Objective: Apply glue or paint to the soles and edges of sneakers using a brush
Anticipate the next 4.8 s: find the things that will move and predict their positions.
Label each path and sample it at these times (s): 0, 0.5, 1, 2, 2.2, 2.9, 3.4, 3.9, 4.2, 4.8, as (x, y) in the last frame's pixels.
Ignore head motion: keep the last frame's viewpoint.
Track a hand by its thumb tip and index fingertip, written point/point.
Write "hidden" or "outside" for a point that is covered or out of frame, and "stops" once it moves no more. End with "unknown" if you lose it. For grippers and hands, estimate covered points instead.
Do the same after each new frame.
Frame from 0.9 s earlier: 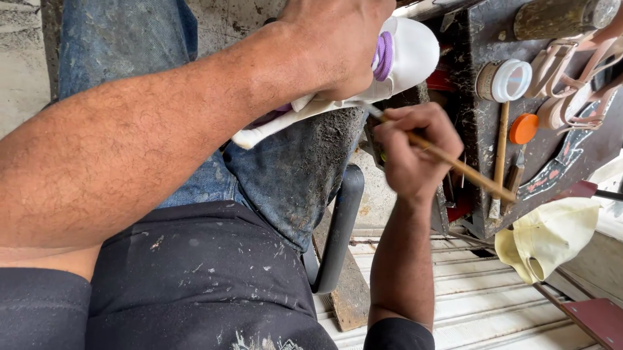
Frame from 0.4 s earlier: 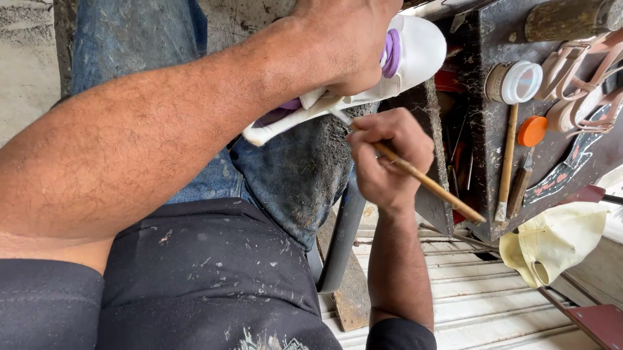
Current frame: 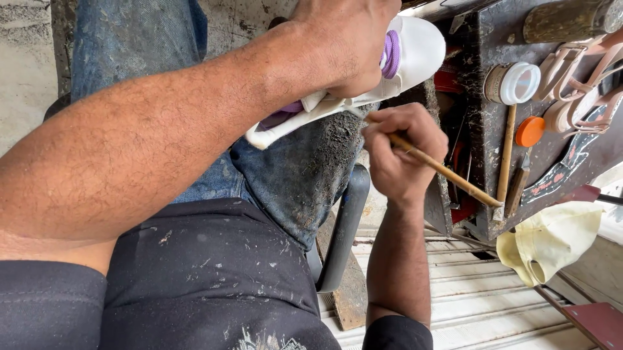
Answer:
white sneaker with purple laces: (352, 99) (356, 93) (344, 83) (337, 80) (340, 78) (357, 83) (365, 88) (367, 88) (364, 88) (358, 86)
long thin wooden paintbrush: (426, 159) (456, 151) (486, 165) (594, 137) (566, 135) (477, 132) (465, 107) (449, 125) (474, 110) (456, 111)
left hand: (359, 60)/(379, 32) (367, 72)/(378, 23) (357, 57)/(369, 14) (372, 70)/(370, 28) (377, 70)/(372, 31) (369, 65)/(372, 30) (369, 67)/(371, 39) (367, 65)/(369, 41) (368, 62)/(371, 40) (367, 56)/(371, 39)
right hand: (369, 126)/(373, 136) (416, 115)/(418, 120) (416, 131)/(421, 141) (564, 121)/(587, 120) (556, 120)/(569, 123) (417, 115)/(429, 117) (400, 102)/(417, 99) (373, 109)/(390, 112) (402, 97)/(419, 99) (408, 98)/(423, 100)

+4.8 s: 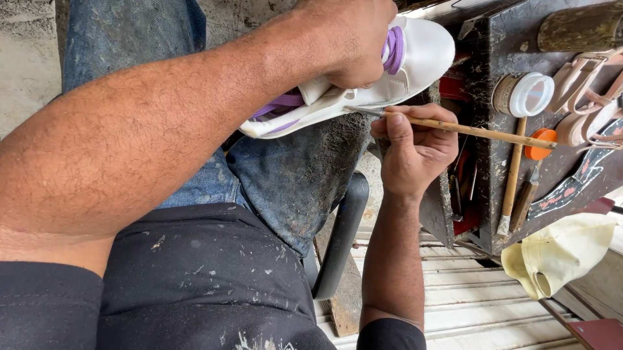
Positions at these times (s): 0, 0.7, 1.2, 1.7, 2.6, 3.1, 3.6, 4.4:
long thin wooden paintbrush: (452, 126) (457, 124) (464, 127) (449, 125) (468, 144) (458, 145) (451, 138) (464, 123)
right hand: (402, 111)/(418, 113) (402, 107)/(417, 112) (412, 102)/(421, 121) (395, 99)/(408, 117) (411, 110)/(429, 117) (408, 110)/(426, 120) (389, 109)/(414, 117) (396, 99)/(421, 106)

